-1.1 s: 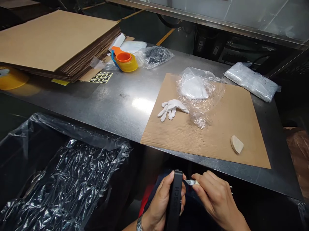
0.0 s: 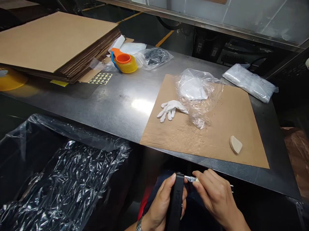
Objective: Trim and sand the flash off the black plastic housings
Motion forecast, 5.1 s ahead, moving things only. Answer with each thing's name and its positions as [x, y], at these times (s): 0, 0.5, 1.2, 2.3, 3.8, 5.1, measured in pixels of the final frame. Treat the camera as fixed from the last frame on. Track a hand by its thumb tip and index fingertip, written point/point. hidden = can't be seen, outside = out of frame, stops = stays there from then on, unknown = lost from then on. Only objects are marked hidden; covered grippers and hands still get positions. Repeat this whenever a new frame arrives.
black plastic housing: [177, 202] [178, 200] [177, 153] [182, 174] [176, 161] [189, 139]
cream-handled craft knife: [204, 183] [196, 176] [214, 134] stops
left hand: [175, 171]/[186, 181] [178, 173]/[182, 179] [170, 150]/[163, 139] [178, 156]/[189, 158] unknown
right hand: [196, 183]/[192, 175] [183, 174]/[187, 182] [194, 151]/[192, 139] [171, 177]/[172, 168] [174, 164]/[180, 145] [203, 85]/[201, 85]

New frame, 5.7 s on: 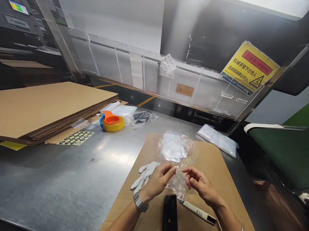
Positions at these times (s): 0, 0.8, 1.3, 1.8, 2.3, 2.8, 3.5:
black plastic housing: [170, 213] [170, 213] [170, 213] [172, 209] outside [161, 226] [154, 205]
small clear plastic bag: [178, 180] [170, 214] outside [146, 210] [151, 213] outside outside
left hand: [178, 167]/[176, 178] [165, 195]/[171, 176] [168, 225]/outside [141, 213]/[151, 203] [145, 229]/[151, 222] outside outside
right hand: [188, 180]/[184, 177] [183, 215]/[186, 218] [176, 228]/outside [173, 228]/[172, 221] outside outside outside

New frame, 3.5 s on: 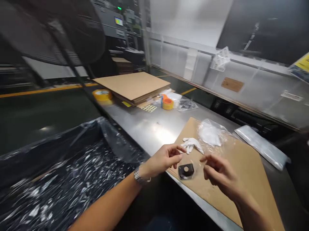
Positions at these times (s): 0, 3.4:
left hand: [180, 157]/[185, 157] [43, 160]/[48, 161]
right hand: [204, 168]/[200, 168] [125, 96]/[126, 93]

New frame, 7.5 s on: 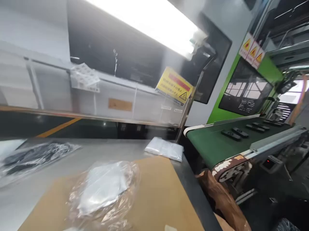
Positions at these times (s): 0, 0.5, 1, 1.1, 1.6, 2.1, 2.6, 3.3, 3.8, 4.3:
black plastic housing: [231, 135] [231, 133] outside outside outside hidden hidden outside hidden outside

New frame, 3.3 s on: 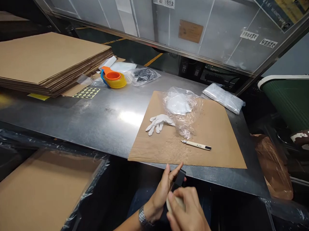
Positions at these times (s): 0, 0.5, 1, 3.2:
black plastic housing: [177, 185] [172, 182] [173, 171] [159, 163]
beige sanding block: [174, 204] [181, 198] [190, 178] [215, 146]
left hand: [171, 165]/[183, 164] [171, 154]/[181, 153] [171, 151]/[179, 154] [145, 149]/[152, 140]
right hand: [175, 204]/[170, 191] [184, 206]/[181, 190] [191, 187]/[191, 178] unknown

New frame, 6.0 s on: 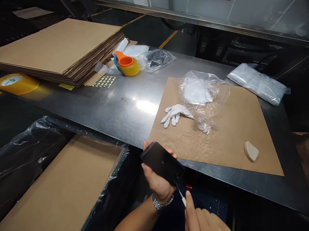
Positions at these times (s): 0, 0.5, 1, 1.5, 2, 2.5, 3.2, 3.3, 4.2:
black plastic housing: [163, 163] [163, 164] [169, 160] [176, 164] [177, 165] [179, 166] [180, 165] [180, 165] [184, 163]
cream-handled craft knife: hidden hidden [203, 193] [201, 200] [201, 200] [201, 198] [201, 195] [201, 194] [225, 149]
left hand: [142, 162]/[146, 142] [143, 165]/[145, 144] [155, 149]/[160, 138] [167, 147]/[173, 138] [166, 148]/[171, 137] [168, 149]/[171, 138] [172, 148]/[176, 139] [172, 148]/[175, 138] [181, 147]/[194, 153]

